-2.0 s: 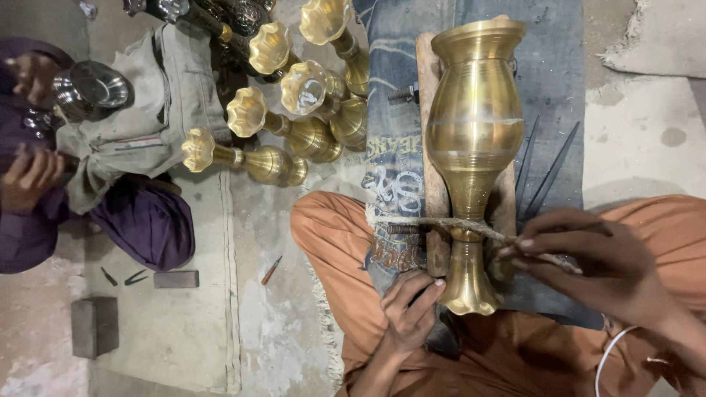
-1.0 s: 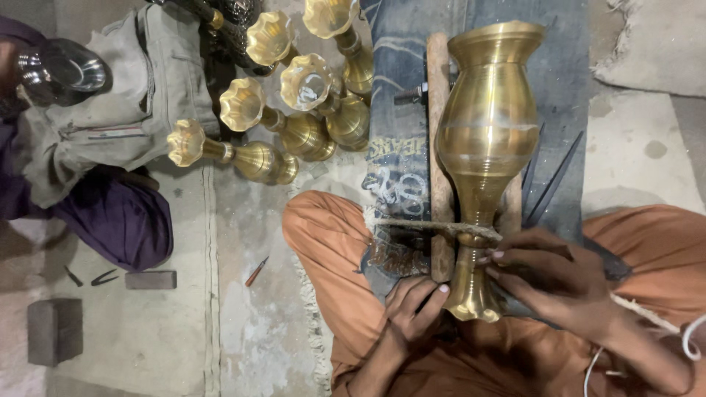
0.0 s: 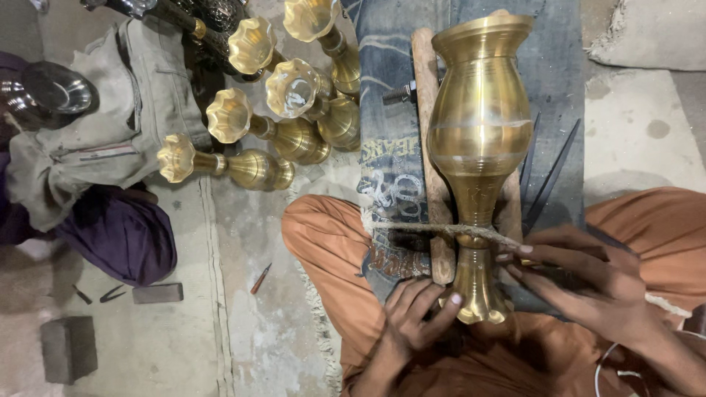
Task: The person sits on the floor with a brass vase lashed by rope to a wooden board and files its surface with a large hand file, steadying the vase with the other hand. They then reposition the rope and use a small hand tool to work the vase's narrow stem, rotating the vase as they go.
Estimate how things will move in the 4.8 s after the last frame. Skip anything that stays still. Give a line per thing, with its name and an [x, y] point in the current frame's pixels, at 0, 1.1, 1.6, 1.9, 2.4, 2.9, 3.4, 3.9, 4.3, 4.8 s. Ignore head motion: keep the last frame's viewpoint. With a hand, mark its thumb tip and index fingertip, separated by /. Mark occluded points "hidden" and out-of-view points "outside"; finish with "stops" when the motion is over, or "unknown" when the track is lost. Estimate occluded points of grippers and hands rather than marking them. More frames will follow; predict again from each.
small engraving chisel: [555, 253] [530, 255] [522, 250] [523, 245] [521, 246] [525, 247] stops
left hand: [453, 302]/[460, 293] [465, 333]/[483, 304] [469, 321]/[481, 302] [461, 313]/[481, 300] [464, 315]/[481, 304] [459, 310]/[478, 299] [455, 306]/[476, 298] [450, 305]/[473, 297] stops
right hand: [526, 278]/[525, 253] [510, 283]/[503, 262] [502, 283]/[494, 263] [510, 279]/[498, 257] [507, 284]/[496, 264] [506, 284]/[501, 265] [507, 283]/[502, 262] [508, 282]/[507, 276] [508, 282]/[505, 270] [513, 286]/[508, 269]

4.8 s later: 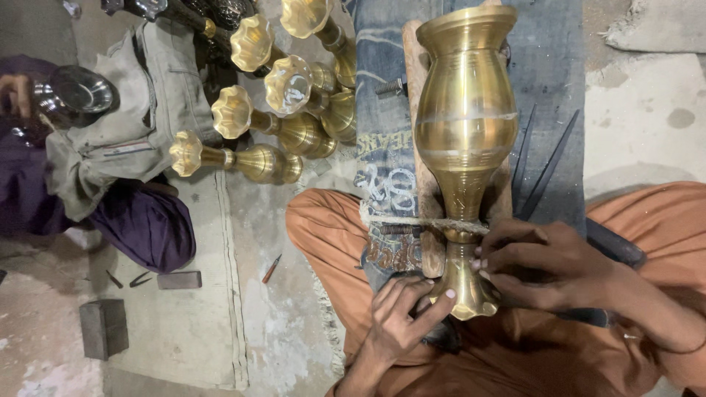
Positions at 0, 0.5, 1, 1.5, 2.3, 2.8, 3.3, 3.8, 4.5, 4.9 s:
large brass vase: [466, 152] [467, 150] [469, 150] [470, 149] [472, 149] [469, 149] [469, 149] [463, 152] [457, 163] [457, 168]
small engraving chisel: [509, 245] [510, 239] [498, 258] [491, 254] [500, 246] [504, 246] [506, 241] [505, 238] [573, 298] [609, 263]
left hand: [433, 298]/[454, 291] [432, 298]/[451, 291] [434, 308]/[443, 294] [432, 303]/[440, 295] [438, 302]/[445, 293] [438, 301]/[446, 294] [441, 300]/[446, 292] [438, 295]/[447, 287] [447, 316]/[454, 304] [447, 315]/[460, 312]
right hand: [494, 282]/[488, 264] [496, 276]/[489, 263] [471, 270]/[473, 255] [470, 270]/[470, 255] [482, 273]/[479, 251] [486, 277]/[483, 256] [487, 276]/[489, 261] [488, 272]/[487, 256] [546, 299]/[560, 290] [570, 260]/[579, 256]

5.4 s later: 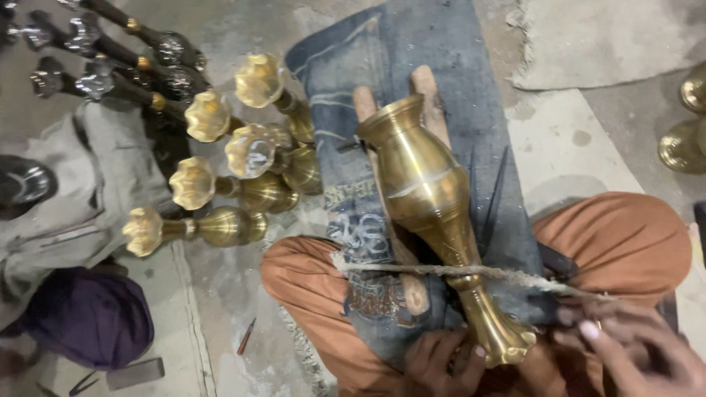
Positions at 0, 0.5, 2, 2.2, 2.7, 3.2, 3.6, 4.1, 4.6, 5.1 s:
small engraving chisel: [604, 325] [549, 314] [533, 306] [533, 306] [534, 308] [533, 313] [566, 323] [533, 320] [534, 322] [530, 334]
left hand: [473, 347]/[483, 349] [470, 356]/[474, 346] [467, 343]/[474, 342] [471, 345]/[474, 343] [469, 345]/[475, 343] [470, 349]/[476, 346] [468, 362]/[481, 349] stops
right hand: [599, 331]/[606, 324] [533, 320]/[550, 303] [515, 308]/[525, 302] [515, 308]/[527, 302] [515, 310]/[526, 305] [515, 313]/[528, 308] [537, 319]/[554, 316] [512, 322]/[528, 316] [513, 321]/[527, 321] [505, 332]/[520, 327]

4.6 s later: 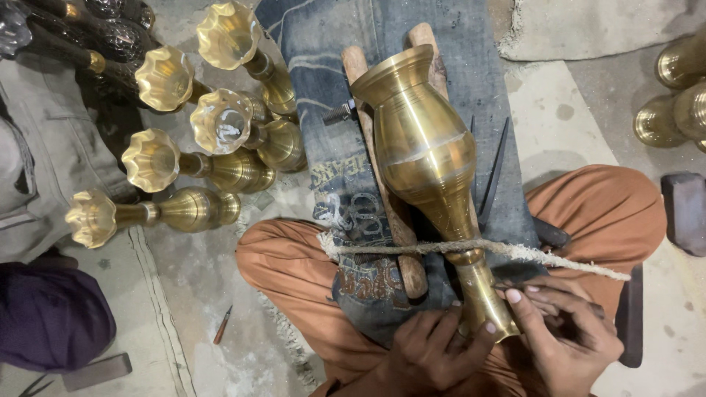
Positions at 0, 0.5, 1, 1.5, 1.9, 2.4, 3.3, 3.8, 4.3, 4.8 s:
small engraving chisel: [537, 293] [535, 305] [533, 315] [531, 274] [530, 272] [530, 275] [535, 288] [534, 293] [535, 305] [526, 309]
right hand: [516, 293]/[530, 293] [509, 305]/[525, 299] [505, 311]/[515, 310] [518, 281]/[525, 272] [516, 277]/[524, 268] [518, 278]/[524, 272] [511, 288]/[525, 289] [507, 295]/[525, 289] [502, 304]/[505, 299] [490, 313]/[491, 310]

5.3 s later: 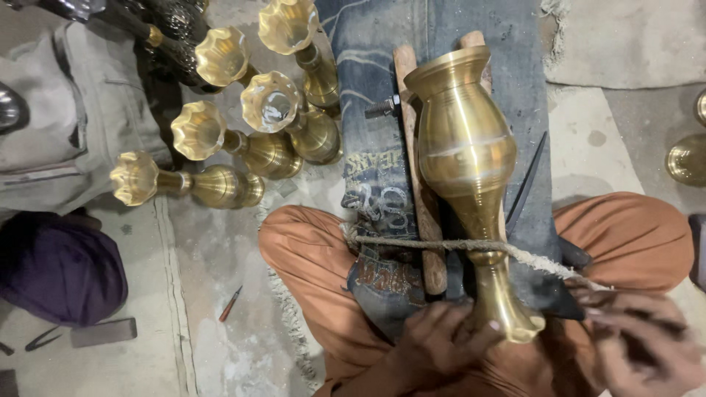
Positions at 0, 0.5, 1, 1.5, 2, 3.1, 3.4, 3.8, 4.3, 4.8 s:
frayed rope: [498, 246] [498, 246] [498, 246] [489, 275] [488, 229] [492, 247] stops
small engraving chisel: [620, 319] [568, 355] [554, 346] [550, 289] [541, 233] [531, 318] [534, 315] [545, 291] [519, 281] [515, 275]
left hand: [480, 322]/[502, 319] [462, 318]/[476, 309] [454, 321]/[465, 313] [418, 291]/[419, 267] [439, 244]/[430, 229] [451, 325]/[452, 319] [441, 323]/[444, 307] [441, 309]/[442, 302] stops
right hand: [579, 314]/[586, 307] [541, 338]/[534, 322] [517, 332]/[527, 320] [531, 311]/[533, 279] [527, 243]/[523, 229] [512, 329]/[513, 302] [523, 327]/[517, 305] [533, 303]/[548, 274] [511, 289]/[529, 274] [501, 283]/[511, 273]

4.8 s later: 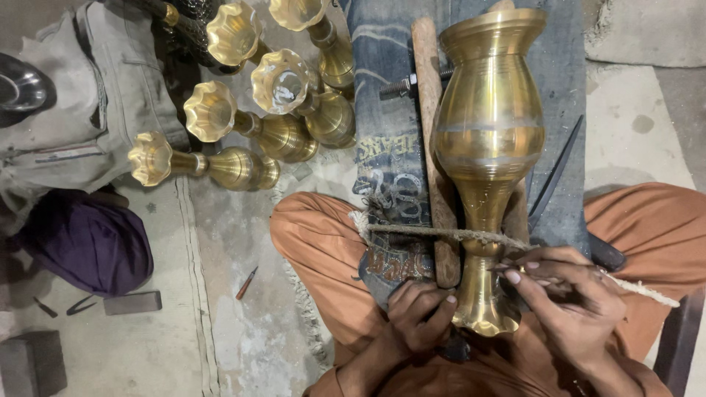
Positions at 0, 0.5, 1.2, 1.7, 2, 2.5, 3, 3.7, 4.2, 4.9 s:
small engraving chisel: [535, 272] [535, 273] [536, 271] [535, 277] [534, 277] [534, 294] [536, 294] [562, 279] [546, 267] [548, 259]
left hand: [448, 301]/[452, 296] [449, 305]/[453, 297] [448, 304]/[452, 297] [448, 307]/[452, 297] [446, 305]/[451, 297] [449, 309]/[452, 298] [449, 304]/[453, 297] [475, 346]/[470, 321] [477, 335]/[491, 309] [480, 318]/[485, 301]
right hand: [518, 280]/[531, 270] [520, 282]/[530, 271] [517, 277]/[529, 267] [516, 283]/[527, 275] [519, 281]/[528, 274] [515, 293]/[526, 284] [517, 296]/[525, 290] [551, 295]/[566, 254] [527, 284]/[530, 266] [525, 274]/[531, 261]

